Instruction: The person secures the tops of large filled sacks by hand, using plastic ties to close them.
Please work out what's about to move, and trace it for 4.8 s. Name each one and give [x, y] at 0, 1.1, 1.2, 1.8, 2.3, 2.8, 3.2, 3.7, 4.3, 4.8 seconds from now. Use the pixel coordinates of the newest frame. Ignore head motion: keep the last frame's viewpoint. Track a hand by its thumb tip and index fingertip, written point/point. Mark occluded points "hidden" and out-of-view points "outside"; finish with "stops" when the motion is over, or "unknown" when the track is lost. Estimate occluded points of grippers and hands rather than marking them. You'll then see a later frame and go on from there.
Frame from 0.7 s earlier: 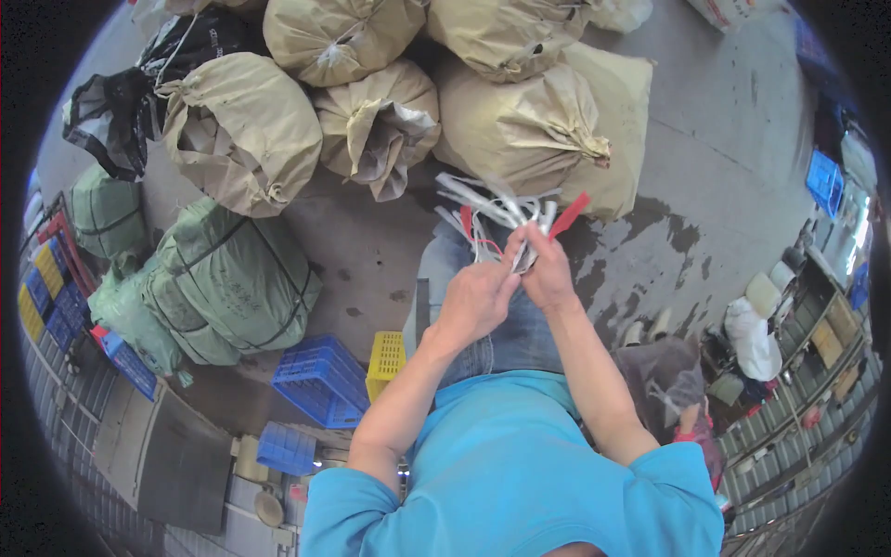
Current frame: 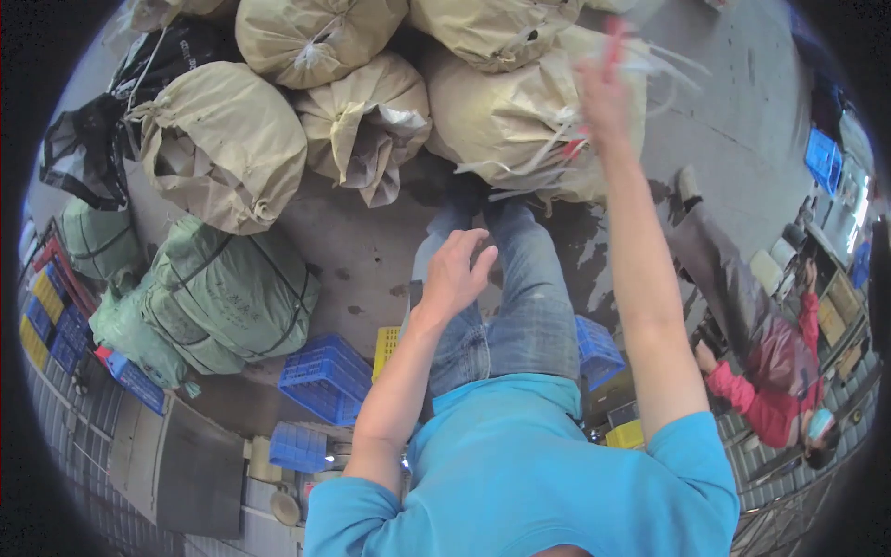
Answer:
bunch of white and red plastic ties: [610, 77] [532, 87] [528, 89] [531, 81] stops
left hand: [490, 250]/[485, 236] [531, 82]/[511, 77] [515, 78]/[508, 79] [495, 81]/[497, 84] [494, 81]/[500, 82] [494, 69]/[489, 76] [488, 70]/[488, 64] [495, 72]/[490, 79] [491, 73]/[487, 73] [485, 71]/[488, 84]
right hand: [604, 65]/[603, 61] [503, 83]/[517, 96] [496, 87]/[502, 89] [509, 78]/[509, 77] [505, 70]/[504, 87] [505, 75]/[501, 88] [504, 75]/[502, 81] [503, 70]/[527, 88] stops

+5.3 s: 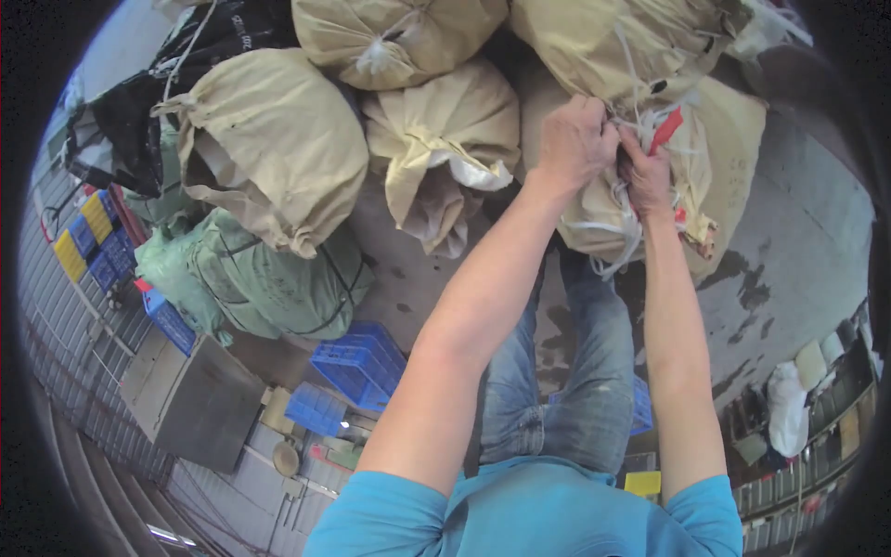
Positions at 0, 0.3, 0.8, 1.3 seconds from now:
bunch of white and red plastic ties: [650, 139] [650, 137] [649, 137] [669, 145]
white plastic sack tie: [614, 120] [607, 118] [585, 108] [629, 149]
left hand: [603, 125]/[592, 125] [583, 112]/[586, 123] [559, 102]/[564, 121] [626, 169]/[617, 190]
right hand: [617, 128]/[618, 132] [619, 125]/[629, 141] [615, 123]/[614, 134] [639, 127]/[627, 137]

